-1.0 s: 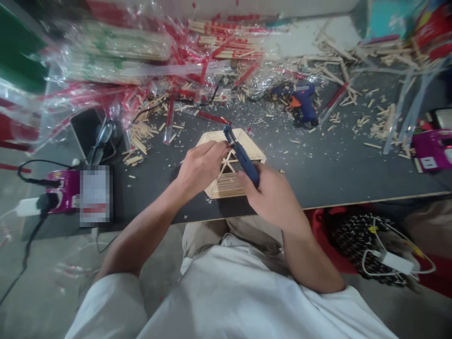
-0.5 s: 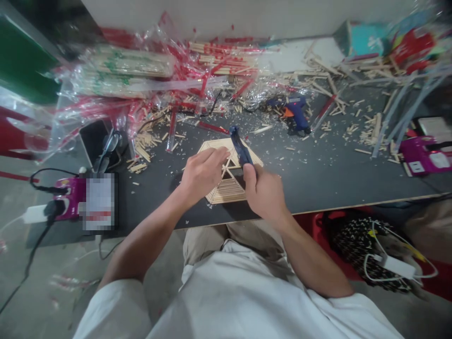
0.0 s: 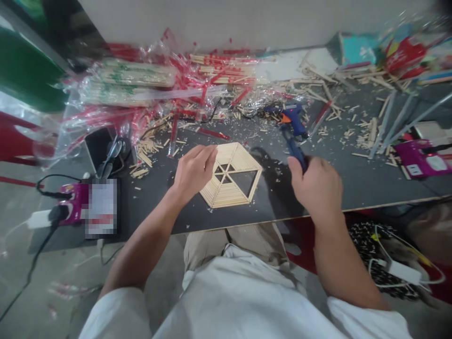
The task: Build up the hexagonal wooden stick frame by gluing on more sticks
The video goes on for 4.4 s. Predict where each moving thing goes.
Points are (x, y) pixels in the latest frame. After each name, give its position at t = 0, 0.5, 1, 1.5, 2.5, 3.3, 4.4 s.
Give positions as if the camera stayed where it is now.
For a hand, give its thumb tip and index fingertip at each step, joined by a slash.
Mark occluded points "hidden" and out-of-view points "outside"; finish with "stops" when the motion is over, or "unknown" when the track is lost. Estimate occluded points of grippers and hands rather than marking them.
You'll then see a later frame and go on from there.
hexagonal wooden stick frame: (228, 174) (228, 174) (224, 164) stops
blue long-handled cutter: (297, 153) (320, 158) stops
blue glue gun with orange trigger: (292, 117) (292, 117) (292, 117) (290, 115) (246, 129) stops
short wooden stick: hidden hidden (204, 160) (201, 158) (197, 153) (200, 158) (199, 157)
left hand: (214, 153)/(219, 150) (215, 154)/(216, 157) (214, 152)/(217, 151) (205, 149)/(210, 151) (206, 146)/(209, 147) (208, 151)/(210, 149) (207, 150)/(210, 148)
right hand: (289, 158)/(299, 165) (296, 164)/(308, 151) (241, 188)/(235, 186) (276, 122)/(297, 115) (247, 143)/(249, 133) stops

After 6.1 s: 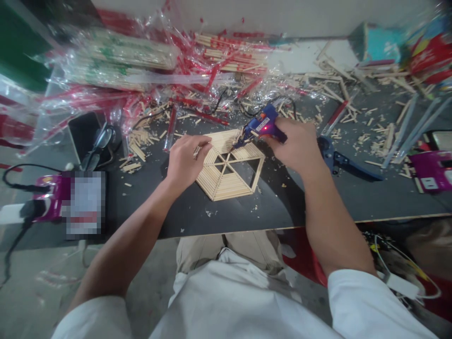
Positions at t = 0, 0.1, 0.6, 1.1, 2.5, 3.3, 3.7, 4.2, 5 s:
blue glue gun with orange trigger: (262, 124) (262, 124) (299, 101) (294, 117) stops
short wooden stick: (196, 152) (197, 152) (199, 152) (203, 159) (202, 157) (199, 156) (197, 153) (200, 155) (209, 162)
left hand: (206, 145)/(210, 142) (206, 145)/(210, 143) (208, 146)/(212, 144) (218, 154)/(218, 143) (219, 150)/(220, 151) (211, 146)/(212, 148) (208, 145)/(210, 146) (210, 146)/(212, 148) (222, 157)/(225, 156)
right hand: (264, 138)/(263, 130) (264, 137)/(263, 130) (279, 122)/(294, 116) (246, 137)/(244, 134) (222, 152)/(224, 152) (227, 154)/(226, 158) (228, 152)/(228, 159) (226, 152)/(226, 159) (230, 148)/(230, 151)

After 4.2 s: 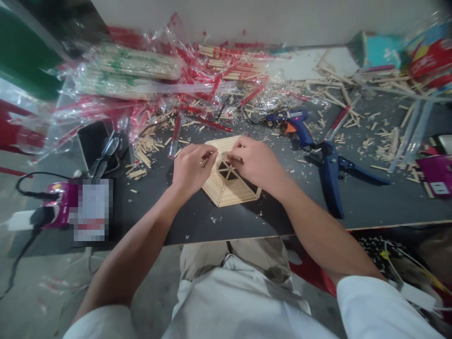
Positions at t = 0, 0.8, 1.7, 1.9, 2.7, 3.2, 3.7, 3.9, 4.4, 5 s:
hexagonal wooden stick frame: (230, 170) (233, 170) (231, 170) (230, 170) (231, 170) (230, 171) (231, 170) (230, 170) (230, 171) (239, 157)
short wooden stick: (204, 161) (213, 168) (215, 167) (215, 168) (215, 168) (214, 165) (204, 160) hidden hidden hidden
left hand: (214, 152)/(216, 154) (226, 163)/(228, 162) (224, 164)/(225, 159) (225, 165)/(227, 161) (225, 163)/(226, 161) (223, 163)/(224, 158) (211, 154)/(211, 151) (211, 157)/(208, 146) (219, 168)/(209, 148) (210, 144)/(196, 127)
right hand: (230, 158)/(230, 165) (234, 154)/(234, 157) (233, 158)/(233, 159) (232, 159)/(233, 159) (232, 159)/(233, 160) (232, 160)/(233, 161) (248, 142)/(244, 149) (247, 142)/(250, 153) (249, 146)/(245, 143) (255, 130)/(254, 129)

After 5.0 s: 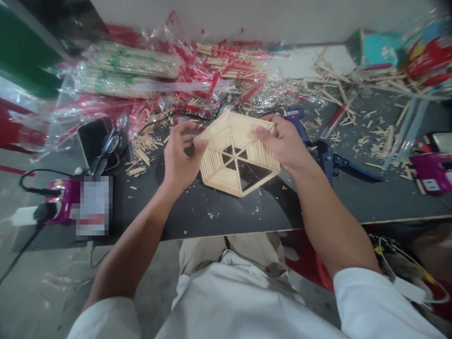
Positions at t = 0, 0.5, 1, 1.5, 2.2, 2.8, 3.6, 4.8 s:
hexagonal wooden stick frame: (237, 154) (229, 148) (235, 159) stops
left hand: (207, 142)/(194, 125) (209, 142)/(193, 129) (217, 151)/(206, 135) (216, 150)/(203, 133) (218, 150)/(204, 134) (218, 149)/(205, 134) (218, 150)/(205, 134) (214, 148)/(202, 133)
right hand: (251, 127)/(252, 127) (249, 153)/(247, 138) (246, 164)/(237, 140) (244, 164)/(238, 145) (244, 164)/(238, 144) (243, 164)/(237, 145) (243, 165)/(235, 145) (256, 126)/(263, 122)

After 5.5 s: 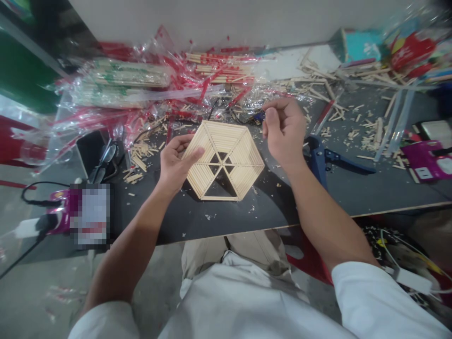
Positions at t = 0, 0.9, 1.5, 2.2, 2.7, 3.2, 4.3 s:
hexagonal wooden stick frame: (223, 161) (220, 170) (220, 169) (224, 172) (223, 173) stops
left hand: (205, 150)/(195, 140) (205, 162)/(203, 155) (223, 175)/(226, 171) (174, 155)/(176, 145) (169, 154)/(170, 159) (197, 152)/(200, 154) (172, 142)/(172, 145)
right hand: (268, 109)/(260, 110) (248, 126)/(245, 125) (247, 141)/(244, 143) (247, 128)/(239, 130) (240, 140)/(238, 140) (228, 148)/(226, 147) (224, 165)/(225, 168)

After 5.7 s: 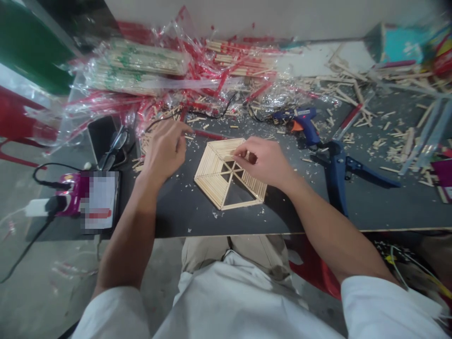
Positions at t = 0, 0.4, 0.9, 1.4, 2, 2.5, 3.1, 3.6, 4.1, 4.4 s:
tiny wooden stick piece: (189, 135) (203, 140) (230, 152) (230, 155) (233, 160) (231, 161) hidden hidden hidden hidden
left hand: (182, 137)/(192, 135) (197, 143)/(207, 142) (230, 154)/(229, 157) (229, 159)/(224, 161) (219, 152)/(220, 155) (227, 158)/(225, 161) (230, 159)/(229, 163) (230, 161)/(228, 163) stops
right hand: (235, 156)/(237, 160) (234, 151)/(237, 157) (227, 157)/(229, 160) (232, 157)/(227, 157) (239, 163)/(239, 167) (242, 165)/(238, 167) (240, 163)/(236, 165) stops

